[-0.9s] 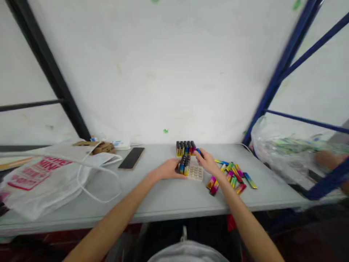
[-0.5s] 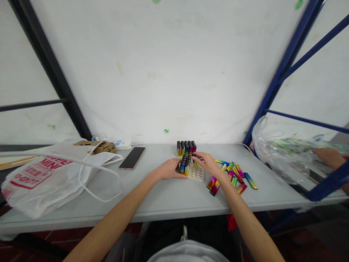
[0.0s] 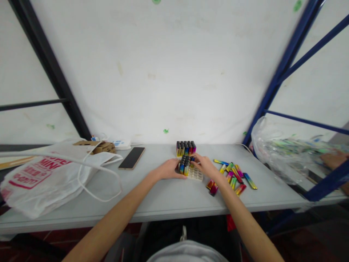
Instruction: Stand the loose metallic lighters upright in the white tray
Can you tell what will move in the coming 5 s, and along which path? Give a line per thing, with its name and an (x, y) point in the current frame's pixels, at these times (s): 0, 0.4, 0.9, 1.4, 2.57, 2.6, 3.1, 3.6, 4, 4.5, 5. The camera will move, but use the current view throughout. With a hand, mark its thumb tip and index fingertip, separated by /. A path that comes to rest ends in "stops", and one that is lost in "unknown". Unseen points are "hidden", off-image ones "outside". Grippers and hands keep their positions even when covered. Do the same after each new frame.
pink and gold metallic lighter: (210, 184) (210, 184) (209, 182) (204, 181) (202, 154) (201, 153) (197, 156) (199, 157) (199, 157) (196, 152) (195, 161)
right hand: (191, 162)/(189, 159) (201, 169)/(198, 162) (214, 184)/(209, 179) (207, 177)/(206, 174) (201, 148)/(199, 148) (200, 148)/(198, 148) (195, 148)/(196, 155) (193, 155)/(198, 163) (194, 154)/(198, 163) (192, 154)/(194, 159) (194, 164)/(196, 168)

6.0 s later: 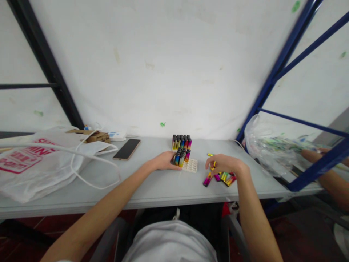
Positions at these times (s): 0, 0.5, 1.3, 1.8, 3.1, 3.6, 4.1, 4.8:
pink and gold metallic lighter: (208, 178) (196, 167) (197, 155) (192, 156) (194, 148) (193, 148) (193, 157) (187, 157)
right hand: (213, 175)/(207, 171) (202, 173)/(201, 169) (191, 158)/(194, 154) (187, 156)/(184, 151) (188, 145)/(194, 153) (186, 146)/(192, 153) (190, 156)/(194, 161) (186, 160)/(192, 165)

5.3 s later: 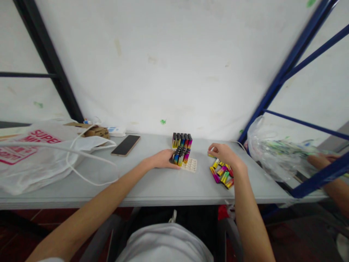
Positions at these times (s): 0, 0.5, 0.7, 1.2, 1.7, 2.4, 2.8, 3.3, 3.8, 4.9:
blue and gold metallic lighter: (213, 156) (214, 154) (209, 146) (202, 146) (197, 146) (190, 146) (185, 158) stops
pink and gold metallic lighter: (215, 175) (215, 175) (215, 175) (215, 175) (215, 175) (215, 175) (215, 175) (215, 175) (215, 175) (200, 160)
right hand: (209, 152)/(208, 152) (213, 156)/(213, 155) (206, 146)/(208, 146) (199, 138)/(198, 145) unknown

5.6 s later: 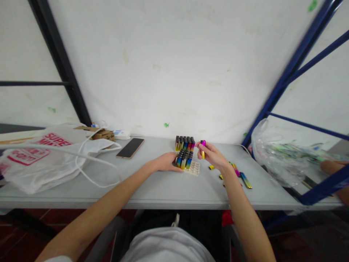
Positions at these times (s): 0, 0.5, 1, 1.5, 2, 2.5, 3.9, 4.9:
pink and gold metallic lighter: (203, 149) (199, 148) (197, 150) (195, 149) (192, 159) (188, 165) stops
gold metallic lighter: (212, 167) (212, 167) (212, 167) (212, 167) hidden hidden (207, 157) (202, 149)
right hand: (199, 145)/(196, 147) (194, 142)/(198, 153) (191, 147)/(196, 157) (188, 146)/(191, 153) (190, 160)/(189, 161) (189, 167)/(190, 170) (208, 161)/(208, 160) (202, 137)/(203, 151)

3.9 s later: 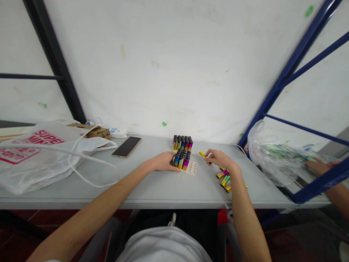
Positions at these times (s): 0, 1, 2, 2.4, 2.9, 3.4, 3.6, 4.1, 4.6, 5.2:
gold metallic lighter: (204, 156) (199, 149) (195, 149) (195, 153) (193, 158) stops
green and gold metallic lighter: (224, 166) (224, 166) (224, 166) (224, 166) (224, 166) (224, 166) (224, 166) (224, 166) (224, 166) (220, 151)
right hand: (205, 161)/(205, 159) (199, 137)/(201, 151) (195, 140)/(191, 151) (191, 149)/(195, 150) (191, 157)/(195, 155) (210, 155)/(211, 155) (221, 154)/(224, 157) (217, 161)/(218, 157) (225, 160)/(228, 159) (215, 152)/(215, 154)

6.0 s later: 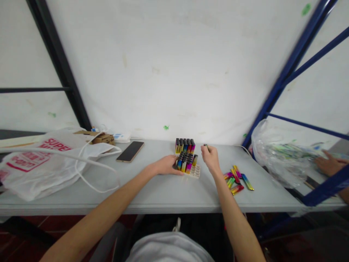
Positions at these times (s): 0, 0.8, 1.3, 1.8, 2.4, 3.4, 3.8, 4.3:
green and gold metallic lighter: (206, 148) (198, 149) (194, 162) stops
pink and gold metallic lighter: (237, 172) (237, 172) (237, 172) (237, 172) (237, 172) (237, 172) (237, 172) (232, 159)
right hand: (200, 144)/(203, 154) (196, 149)/(197, 155) (196, 160)/(195, 158) (198, 161)/(197, 160) (194, 162)/(195, 163) (205, 161)/(207, 164) (237, 165)/(240, 164) (227, 157)/(226, 157)

